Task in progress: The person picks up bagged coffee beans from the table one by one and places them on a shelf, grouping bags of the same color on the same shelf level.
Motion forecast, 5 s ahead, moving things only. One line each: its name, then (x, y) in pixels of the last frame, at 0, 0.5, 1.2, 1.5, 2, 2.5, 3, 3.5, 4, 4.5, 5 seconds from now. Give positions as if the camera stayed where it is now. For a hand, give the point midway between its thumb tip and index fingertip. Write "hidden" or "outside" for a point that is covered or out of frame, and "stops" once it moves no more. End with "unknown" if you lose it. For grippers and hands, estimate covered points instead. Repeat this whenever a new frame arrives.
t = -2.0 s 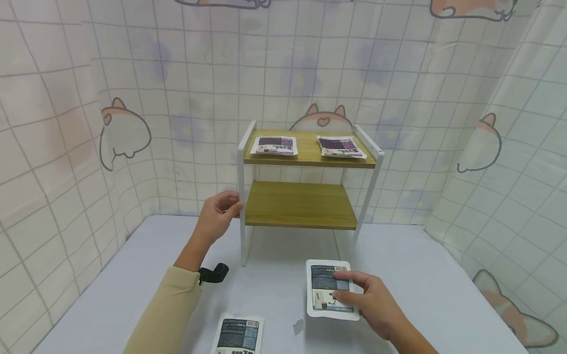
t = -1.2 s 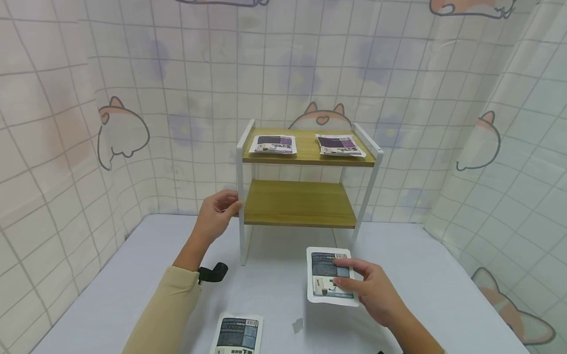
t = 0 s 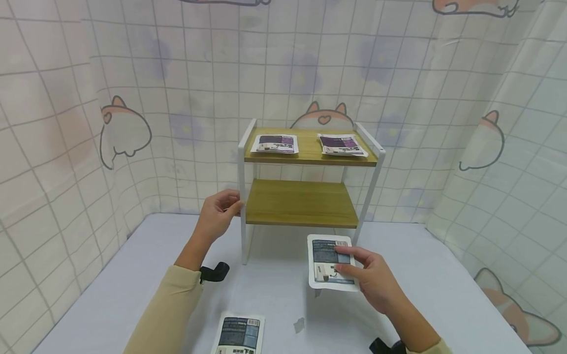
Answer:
white coffee bag with dark blue label: (331, 262) (333, 256) (333, 248) (334, 246) (332, 241) (333, 238) (333, 235) (332, 233) (332, 234) (333, 230) (333, 228)
right hand: (332, 253) (332, 248) (334, 240) (334, 238) (333, 233) stops

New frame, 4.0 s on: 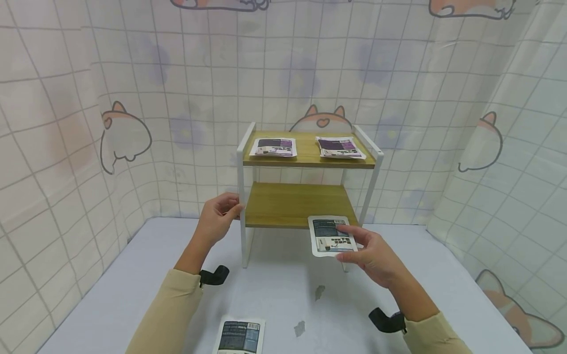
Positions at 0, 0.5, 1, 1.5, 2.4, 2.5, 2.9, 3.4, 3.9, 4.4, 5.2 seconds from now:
white coffee bag with dark blue label: (331, 236) (333, 232) (333, 230) (332, 229) (334, 227) (334, 226) (334, 225) (333, 223) (332, 222) stops
right hand: (333, 238) (334, 235) (334, 234) (334, 232) (335, 232) (336, 231) (336, 229) (334, 228) stops

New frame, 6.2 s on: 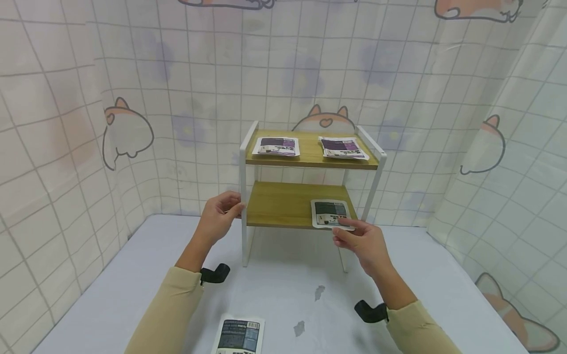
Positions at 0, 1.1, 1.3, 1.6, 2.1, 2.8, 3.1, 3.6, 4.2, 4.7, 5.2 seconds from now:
right hand: (332, 223) (332, 222) (331, 221) (331, 221) (330, 220) (329, 220) (329, 220) (326, 226) (325, 231) (318, 245) (297, 270)

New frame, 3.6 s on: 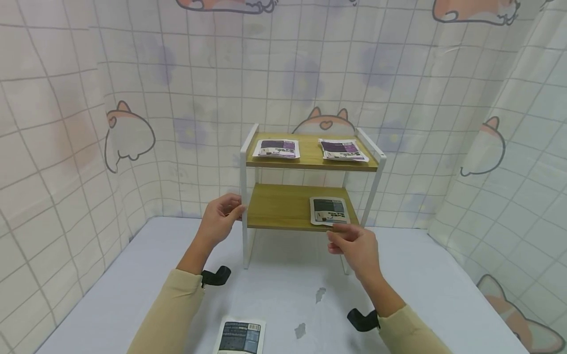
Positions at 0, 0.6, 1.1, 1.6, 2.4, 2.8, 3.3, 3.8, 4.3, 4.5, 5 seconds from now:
right hand: (327, 228) (325, 233) (319, 247) (297, 272) (274, 306) (262, 323) (252, 329) (249, 330) (247, 331) stops

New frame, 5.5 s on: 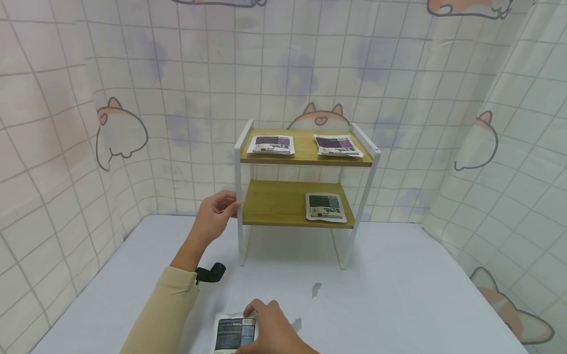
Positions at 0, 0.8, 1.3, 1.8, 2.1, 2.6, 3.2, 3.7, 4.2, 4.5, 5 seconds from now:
white coffee bag with dark blue label: (234, 345) (235, 344) (237, 345) (237, 346) (238, 345) (239, 342) (243, 333) (247, 322) (252, 312) (255, 303) (257, 291)
right hand: (241, 328) (239, 329) (242, 332) (241, 331) (242, 331) (243, 330) (248, 321) (252, 311) (256, 300) (258, 293) (261, 282)

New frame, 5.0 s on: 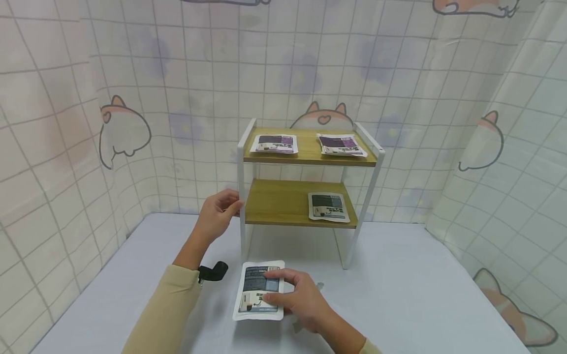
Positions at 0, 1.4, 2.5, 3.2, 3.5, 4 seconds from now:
white coffee bag with dark blue label: (260, 290) (264, 271) (267, 252) (268, 245) (268, 243) (269, 238)
right hand: (264, 281) (269, 262) (272, 244) (273, 237) stops

